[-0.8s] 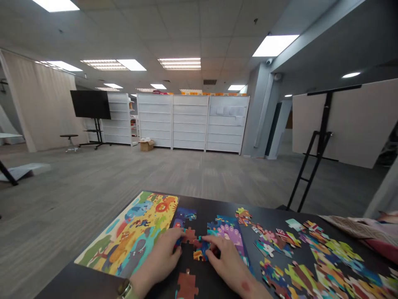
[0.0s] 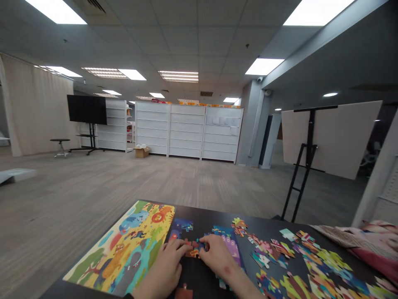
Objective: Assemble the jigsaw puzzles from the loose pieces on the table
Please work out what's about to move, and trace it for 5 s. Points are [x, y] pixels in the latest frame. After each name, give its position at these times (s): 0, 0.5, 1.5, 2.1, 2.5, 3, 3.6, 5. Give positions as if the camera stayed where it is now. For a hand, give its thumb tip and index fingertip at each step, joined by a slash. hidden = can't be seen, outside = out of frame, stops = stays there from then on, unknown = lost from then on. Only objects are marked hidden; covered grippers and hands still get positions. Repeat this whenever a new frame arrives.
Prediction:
teal and purple assembled puzzle section: [229, 248] [226, 260] [227, 254] [228, 253] [224, 250] [223, 248] [224, 247] [225, 255]
left hand: [173, 268]/[195, 248] [176, 265]/[196, 252] [180, 268]/[203, 257] [187, 269]/[202, 255] [179, 260]/[190, 237] [180, 263]/[192, 244] [182, 263]/[197, 253] [190, 254]/[202, 252]
right hand: [203, 248]/[197, 245] [220, 234]/[210, 235] [213, 256]/[205, 245] [212, 256]/[204, 245] [208, 260]/[202, 250] [208, 259]/[202, 253] [208, 261]/[204, 247] [214, 277]/[208, 256]

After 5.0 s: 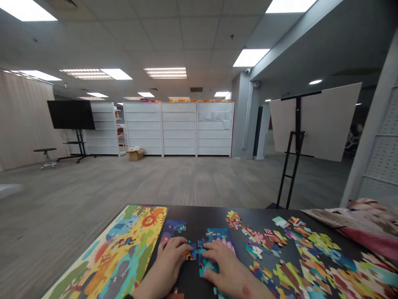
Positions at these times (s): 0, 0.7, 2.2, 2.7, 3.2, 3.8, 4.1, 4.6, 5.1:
teal and purple assembled puzzle section: [218, 251] [218, 255] [237, 262] stops
dark blue and yellow puzzle piece: hidden hidden hidden hidden [312, 252] [229, 240] [194, 252] [187, 238] [199, 227]
right hand: [208, 276]/[201, 255] [204, 280]/[200, 259] outside/[317, 288] [357, 286]/[339, 259] [310, 259]/[299, 241] [234, 242]/[230, 235] [193, 238]/[190, 237] [192, 235]/[192, 229] [205, 227]/[203, 221]

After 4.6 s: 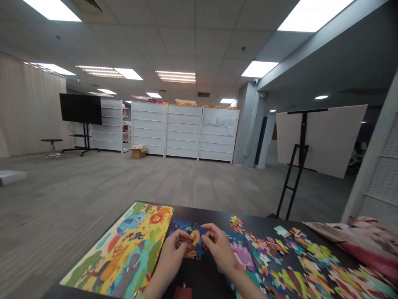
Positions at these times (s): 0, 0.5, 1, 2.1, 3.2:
dark blue and yellow puzzle piece: [195, 238] [206, 229] [204, 231] [192, 241] [205, 251]
left hand: [190, 242]/[189, 241] [174, 241]/[177, 232] [179, 245]/[184, 237] [191, 238]/[188, 236] [184, 245]/[188, 235]
right hand: [200, 235]/[199, 230] [212, 229]/[209, 223] [211, 230]/[207, 224] [200, 242]/[198, 235] [208, 241]/[201, 240]

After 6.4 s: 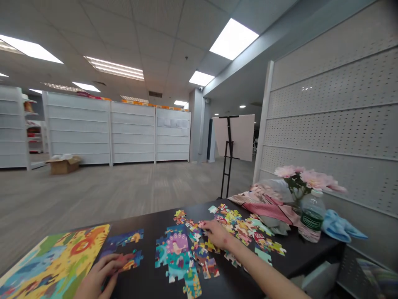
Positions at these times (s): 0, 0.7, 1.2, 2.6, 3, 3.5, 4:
teal puzzle piece: hidden [196, 233] [164, 258] [194, 221] [187, 225] stops
left hand: [117, 270]/[125, 264] [118, 266]/[127, 265] [149, 292]/[159, 259] outside/[154, 278] outside/[158, 281] unknown
right hand: [209, 232]/[202, 233] [200, 236]/[195, 227] [167, 268]/[161, 251] [192, 220]/[192, 218] [189, 221]/[191, 217] [193, 217]/[191, 218] [188, 221]/[192, 219]

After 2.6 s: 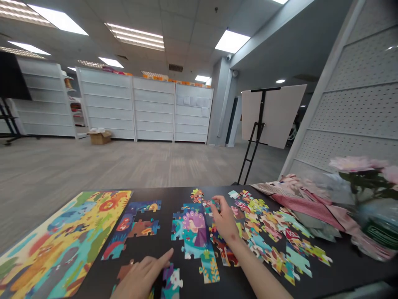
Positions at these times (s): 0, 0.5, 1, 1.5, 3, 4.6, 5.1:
teal puzzle piece: [215, 204] [206, 206] [208, 207] [207, 205] [200, 212] [166, 261] [174, 269]
right hand: [212, 203]/[212, 200] [208, 203]/[210, 199] [213, 200]/[210, 200] [208, 203]/[212, 201] [198, 214]/[206, 215] unknown

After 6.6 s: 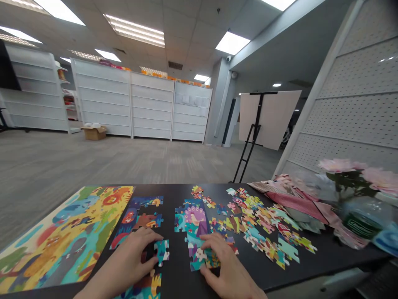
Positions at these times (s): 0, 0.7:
right hand: [208, 269]/[201, 254] [207, 272]/[201, 269]

